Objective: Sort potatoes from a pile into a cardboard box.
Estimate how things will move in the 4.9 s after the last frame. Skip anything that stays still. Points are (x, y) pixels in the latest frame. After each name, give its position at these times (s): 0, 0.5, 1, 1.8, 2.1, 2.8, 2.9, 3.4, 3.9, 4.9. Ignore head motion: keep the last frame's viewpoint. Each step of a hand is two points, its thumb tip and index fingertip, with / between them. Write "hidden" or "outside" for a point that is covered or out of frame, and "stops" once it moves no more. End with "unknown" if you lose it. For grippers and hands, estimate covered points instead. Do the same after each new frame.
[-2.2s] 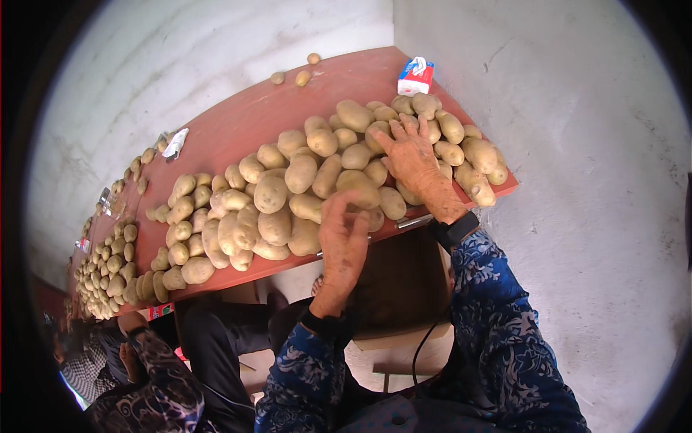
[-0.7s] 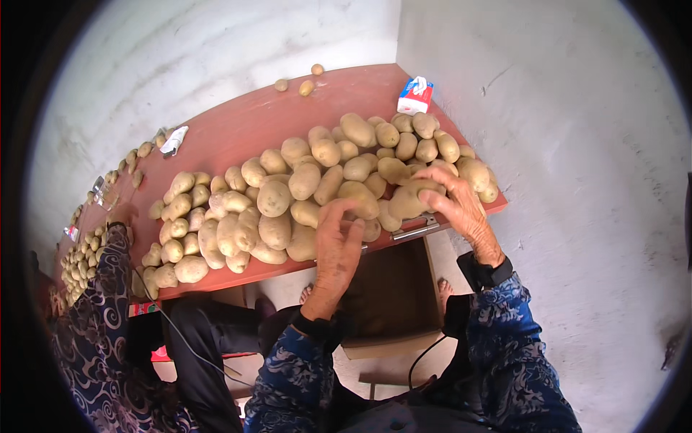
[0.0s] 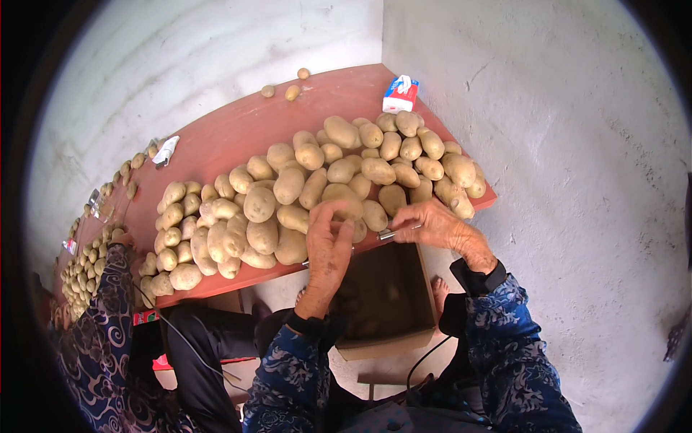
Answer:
oval tan potato: (378, 171) (378, 171) (375, 170) (405, 246) (394, 281) hidden hidden hidden hidden hidden
oval tan potato: (429, 168) (429, 168) (429, 168) (429, 168) (429, 168) (429, 168) (429, 168) (426, 166) (424, 164) (381, 251)
right hand: (401, 247)/(397, 235) (382, 185)/(380, 158) (379, 180)/(374, 158) (399, 244)/(388, 231) (405, 250)/(401, 240) (378, 225)/(378, 221) (380, 214)/(379, 211) (415, 166)/(419, 148) (418, 161)/(417, 140) (384, 249)/(370, 237)

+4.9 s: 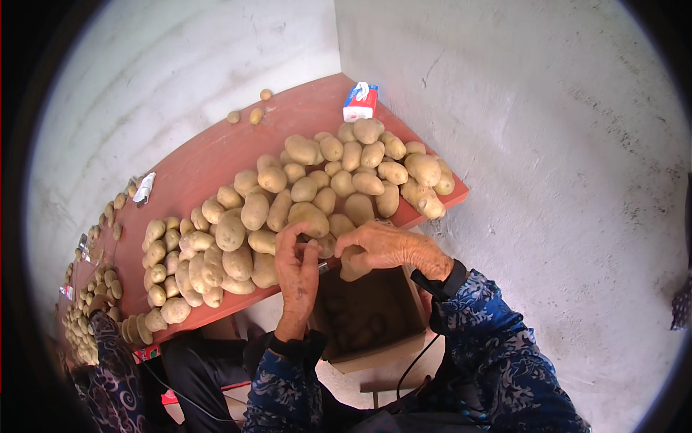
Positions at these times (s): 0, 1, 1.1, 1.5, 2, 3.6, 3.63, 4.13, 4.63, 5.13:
oblong tan potato: (393, 172) (390, 171) (389, 171) (389, 171) (352, 228) hidden hidden hidden hidden hidden
large plump potato: (423, 169) (423, 169) (423, 169) (423, 169) (423, 169) (434, 168) (434, 168) (433, 168) (431, 168) (419, 154)
right hand: (356, 261)/(343, 251) (399, 175)/(397, 161) (399, 176)/(396, 162) (399, 178)/(394, 156) (364, 240)/(353, 217) (410, 180)/(422, 155) (410, 180)/(421, 154) (411, 183)/(420, 153) (412, 181)/(418, 150) (430, 146)/(426, 138)

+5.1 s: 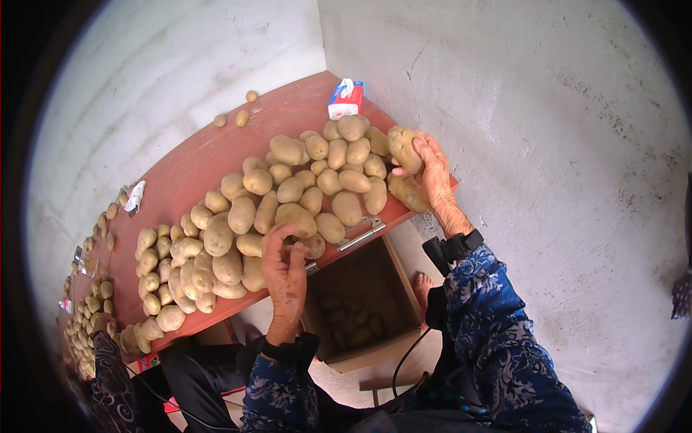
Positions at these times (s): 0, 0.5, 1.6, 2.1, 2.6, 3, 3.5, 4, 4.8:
large plump potato: (405, 148) (376, 222) hidden hidden hidden hidden hidden hidden hidden
left hand: (300, 248)/(297, 227) (298, 246)/(293, 228) (278, 248)/(278, 237) (282, 249)/(281, 239) (302, 269)/(302, 263) (311, 260)/(312, 252) (291, 249)/(294, 239) (282, 243)/(274, 233) (292, 233)/(284, 218)
right hand: (416, 140)/(412, 132) (381, 199)/(370, 206) (337, 248)/(335, 247) (331, 205)/(323, 206) (349, 214)/(338, 210) (361, 223)/(351, 218) (359, 211)/(351, 208) (333, 219)/(327, 206) (305, 226)/(309, 210)

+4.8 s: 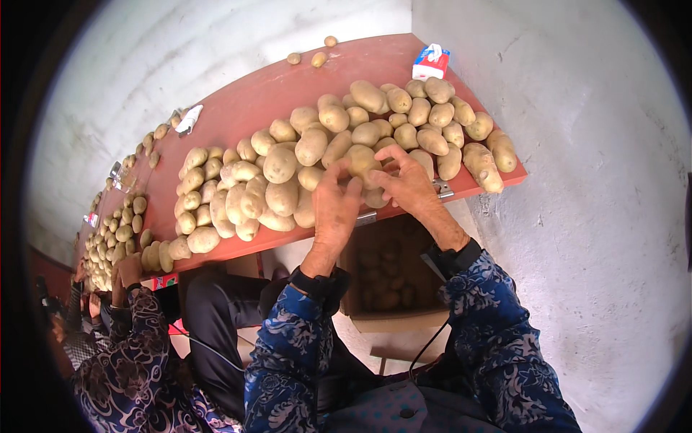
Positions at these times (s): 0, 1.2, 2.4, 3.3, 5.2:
large yellowish potato: (363, 163) (417, 251) hidden hidden hidden
pale oval potato: (311, 146) (311, 146) (348, 168) (409, 256) hidden
long brownish potato: (336, 148) (336, 148) (336, 148) (336, 148) (385, 199)
left hand: (356, 179)/(350, 162) (304, 170)/(306, 159) (358, 180)/(340, 150) (410, 262)/(414, 242) (379, 201)/(377, 176)
right hand: (372, 176)/(378, 160) (414, 251)/(412, 230) (404, 233)/(401, 220) (416, 203)/(409, 195) (415, 185)/(410, 180)

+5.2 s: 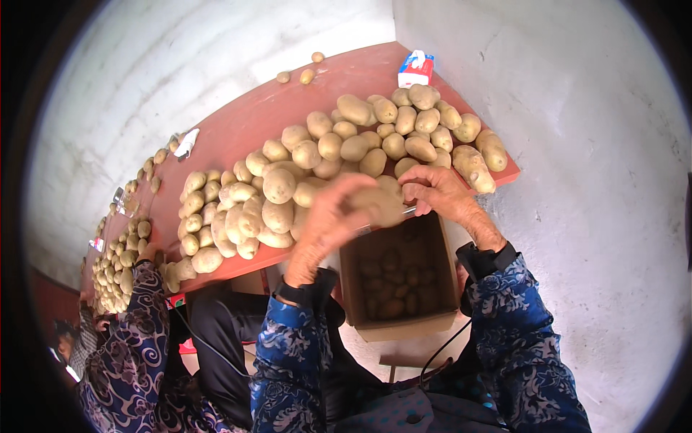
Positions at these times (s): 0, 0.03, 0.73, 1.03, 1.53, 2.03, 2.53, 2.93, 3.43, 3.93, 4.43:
long brownish potato: (376, 206) (385, 218) hidden hidden hidden hidden hidden hidden hidden hidden hidden
greyish oval potato: (330, 145) (330, 145) (330, 144) (329, 144) (332, 143) (330, 144) (333, 144) (326, 149) (414, 225) hidden hidden
left hand: (370, 208)/(367, 183) (382, 221)/(384, 197) (358, 162)/(367, 137) (358, 161)/(365, 142) (358, 154)/(364, 144) (355, 156)/(364, 149) (357, 153)/(364, 144) (358, 159)/(364, 146) (408, 243)/(418, 233) (381, 208)/(385, 190) (299, 187)/(269, 163)
right hand: (406, 190)/(401, 187) (406, 188)/(402, 185) (406, 187)/(402, 184) (411, 188)/(407, 187) (411, 189)/(406, 188) (408, 189)/(405, 187) (407, 193)/(405, 191) (417, 190)/(414, 189) (425, 183)/(420, 178) (416, 187)/(412, 183) (395, 192)/(391, 189)

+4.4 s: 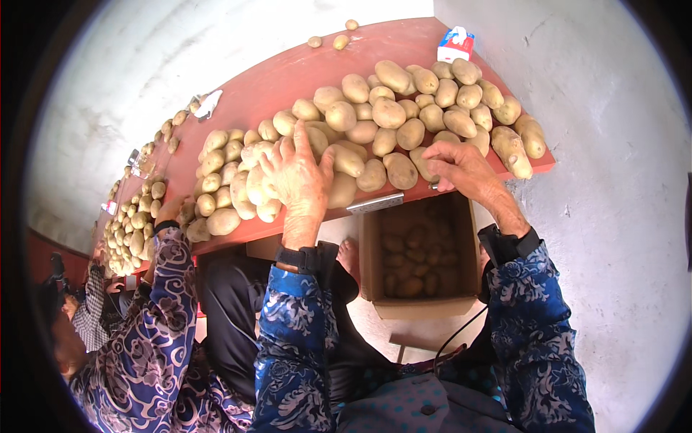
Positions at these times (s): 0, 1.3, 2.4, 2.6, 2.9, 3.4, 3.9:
rounded pale potato: (307, 144) (305, 169) (426, 214) (436, 242) hidden hidden hidden
left hand: (328, 150)/(299, 122) (349, 167)/(358, 139) (427, 226)/(418, 206) (441, 235)/(435, 215) (435, 234)/(432, 214) (422, 223)/(418, 205) (375, 175)/(376, 165)
right hand: (430, 164)/(426, 161) (437, 161)/(432, 158) (435, 160)/(430, 157) (434, 159)/(431, 158) (441, 150)/(437, 147) (455, 147)/(454, 143) (464, 128)/(461, 124)

